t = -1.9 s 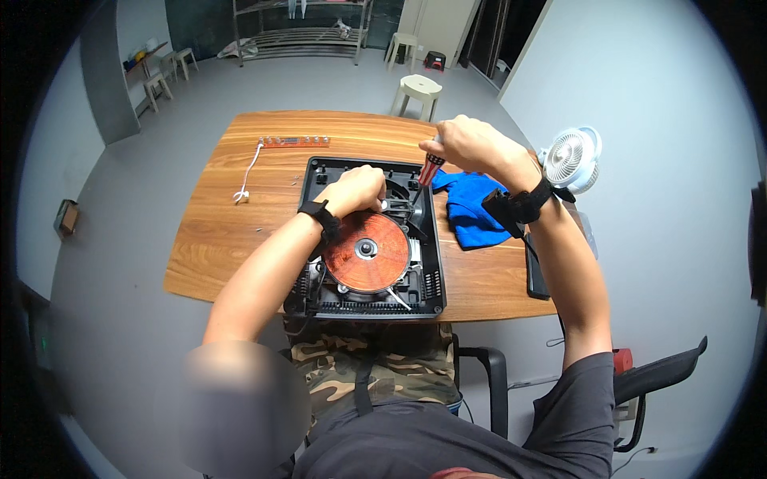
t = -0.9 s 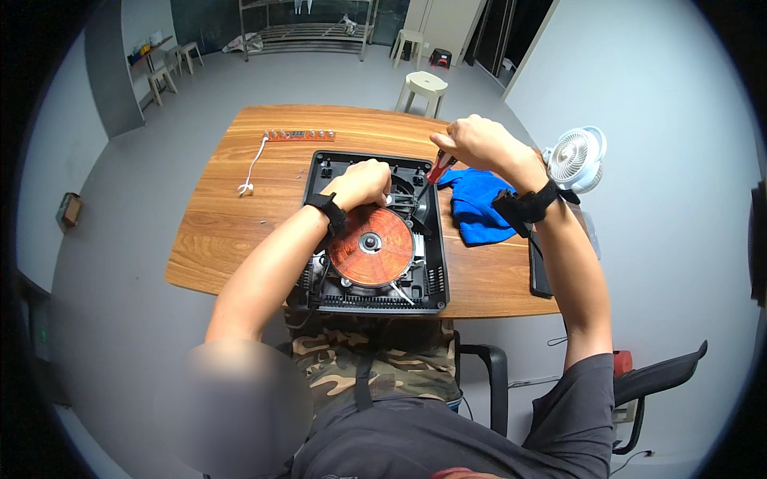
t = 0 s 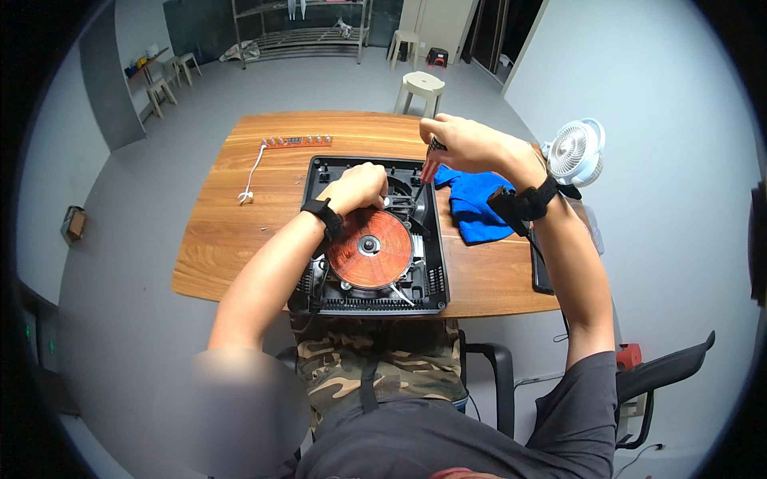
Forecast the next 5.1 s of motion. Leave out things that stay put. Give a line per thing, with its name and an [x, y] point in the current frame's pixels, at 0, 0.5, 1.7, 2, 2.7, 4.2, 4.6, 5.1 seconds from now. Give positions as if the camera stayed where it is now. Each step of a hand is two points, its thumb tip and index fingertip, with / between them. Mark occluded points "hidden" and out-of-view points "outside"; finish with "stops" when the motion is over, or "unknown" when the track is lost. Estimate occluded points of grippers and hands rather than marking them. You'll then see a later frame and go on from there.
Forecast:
left hand: [379, 208]/[378, 196] [378, 208]/[378, 196] [375, 207]/[376, 195] [375, 207]/[375, 195] [370, 203]/[374, 189] [299, 176]/[295, 179] [284, 183]/[284, 179] [314, 190]/[317, 184]
right hand: [429, 154]/[434, 140] [435, 153]/[440, 138] [431, 153]/[433, 142] [426, 155]/[439, 146] [434, 165]/[441, 157] [430, 164]/[435, 157] [438, 166]/[437, 162] [432, 161]/[436, 153]

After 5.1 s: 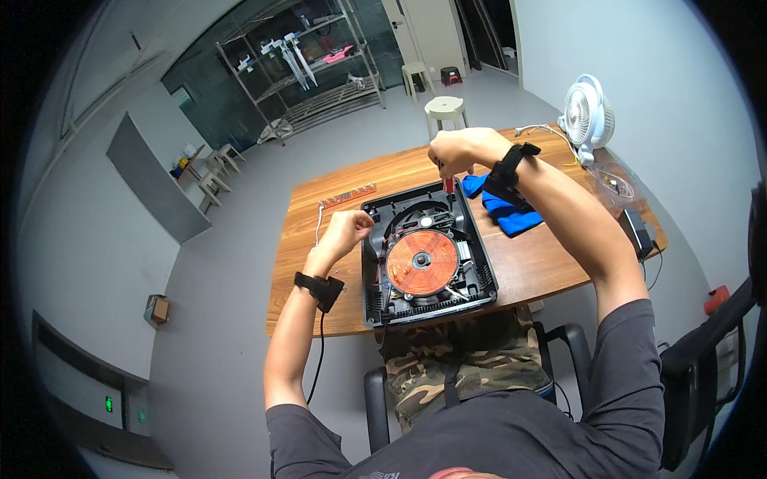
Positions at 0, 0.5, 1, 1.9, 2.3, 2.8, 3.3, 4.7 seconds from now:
red and black screwdriver: [448, 184] [408, 182] [404, 187] [409, 192] [405, 190] [401, 197] [397, 198] [394, 200]
left hand: [368, 230]/[370, 224] [389, 219]/[389, 213] [393, 222]/[392, 215] [396, 228]/[397, 218] [392, 228]/[394, 215] [401, 239]/[399, 225] [400, 240]/[399, 226] [388, 239]/[400, 227]
right hand: [449, 175]/[452, 168] [412, 173]/[413, 161] [409, 178]/[410, 165] [410, 182]/[418, 167] [403, 182]/[410, 165] [400, 191]/[400, 177] [396, 190]/[397, 177] [392, 192]/[395, 179]

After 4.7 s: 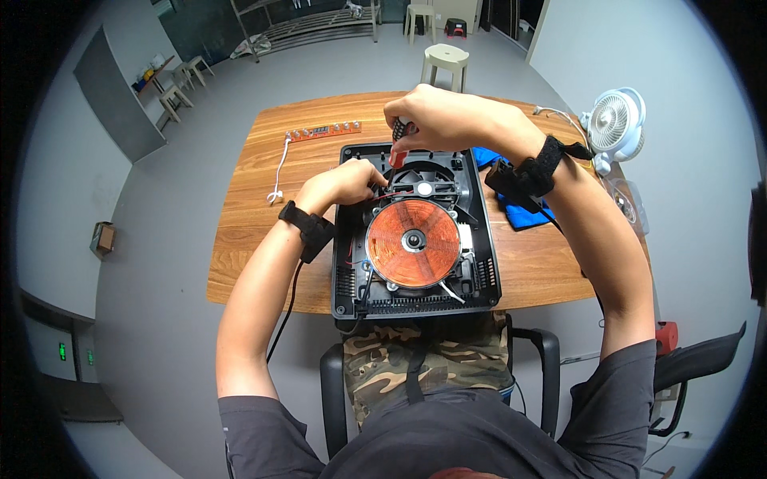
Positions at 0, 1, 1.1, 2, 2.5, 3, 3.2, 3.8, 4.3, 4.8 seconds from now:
right hand: [397, 147]/[404, 129] [369, 136]/[403, 136] [370, 135]/[400, 129] [375, 129]/[388, 116] [373, 129]/[396, 114] [367, 123]/[406, 122] [372, 123]/[401, 116] [375, 126]/[393, 119] [381, 128]/[404, 121] [375, 131]/[378, 118]

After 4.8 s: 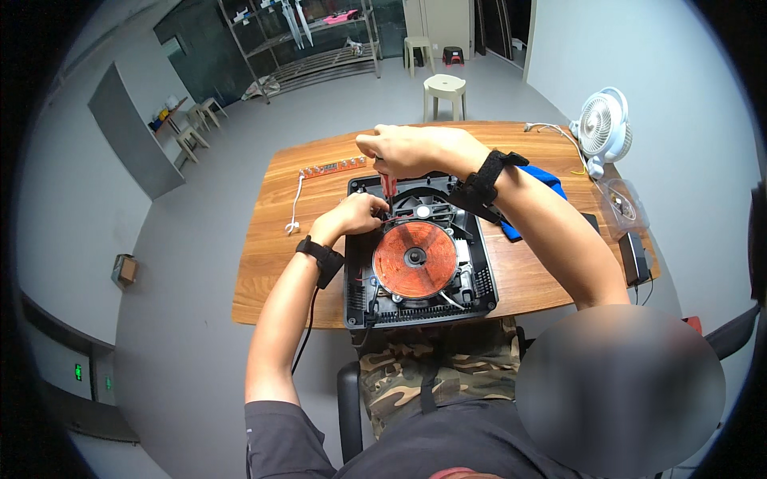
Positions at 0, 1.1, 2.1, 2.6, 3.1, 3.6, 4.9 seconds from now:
red and black screwdriver: [388, 184] [391, 188] [389, 188] [386, 189] [386, 192] [392, 193] [431, 152]
left hand: [375, 223]/[384, 210] [374, 224]/[384, 210] [374, 223]/[385, 210] [373, 223]/[384, 209] [374, 224]/[383, 210] [373, 226]/[385, 211] [410, 177]/[411, 160]
right hand: [371, 164]/[373, 153] [374, 170]/[388, 152] [383, 170]/[393, 153] [373, 167]/[391, 159] [381, 177]/[397, 173] [385, 178]/[388, 171] [428, 154]/[441, 135]

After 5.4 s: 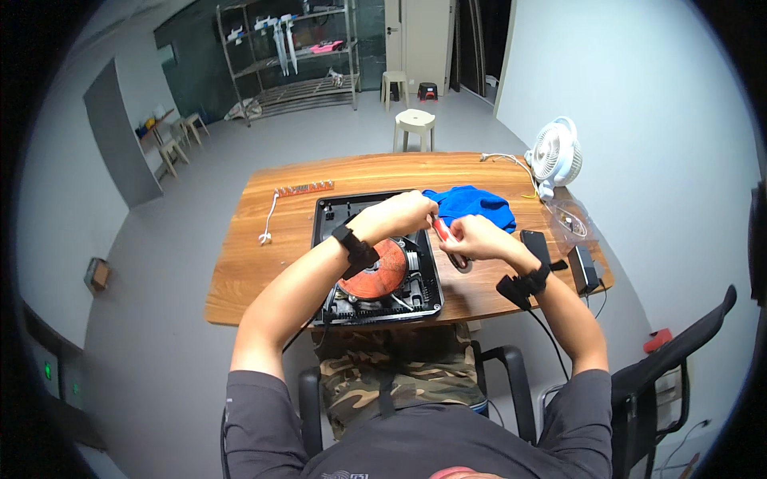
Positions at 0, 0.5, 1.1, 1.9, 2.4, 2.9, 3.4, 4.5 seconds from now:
red and black screwdriver: [445, 236] [457, 258] [449, 258] stops
long orange circuit board with white cable: [304, 188] [304, 188] [304, 188] [308, 191] [310, 193] [319, 173] [372, 198] [368, 206]
left hand: [422, 222]/[431, 212] [303, 209]/[306, 205] [272, 225]/[274, 221] [282, 202]/[281, 190] [284, 204]/[283, 198] [288, 183]/[288, 178] [334, 206]/[334, 200] [328, 217]/[337, 200]
right hand: [443, 246]/[458, 248] [458, 268]/[471, 269] [452, 254]/[471, 256] [345, 189]/[347, 180] [341, 196]/[340, 186] [354, 178]/[355, 169] [408, 204]/[406, 193] [410, 211]/[409, 200]

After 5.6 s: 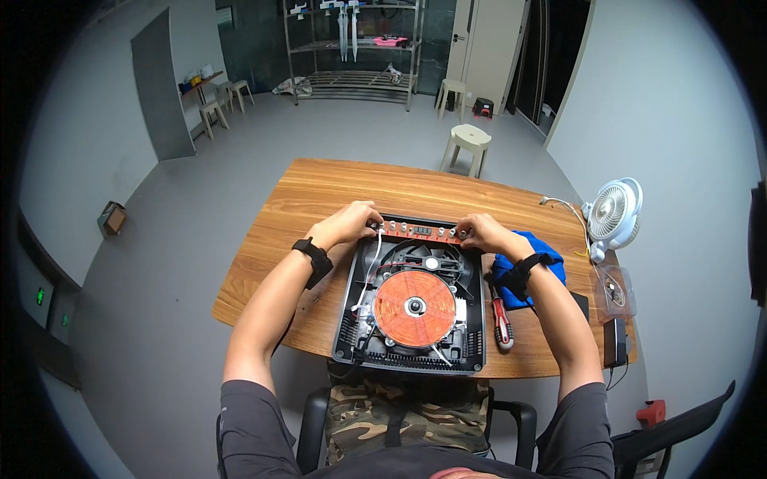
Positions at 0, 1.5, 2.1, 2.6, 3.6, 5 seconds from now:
left hand: [373, 234]/[383, 220] [363, 277]/[364, 266] [364, 309]/[364, 300] [367, 306]/[365, 301] [374, 308]/[371, 306] [366, 310]/[358, 307]

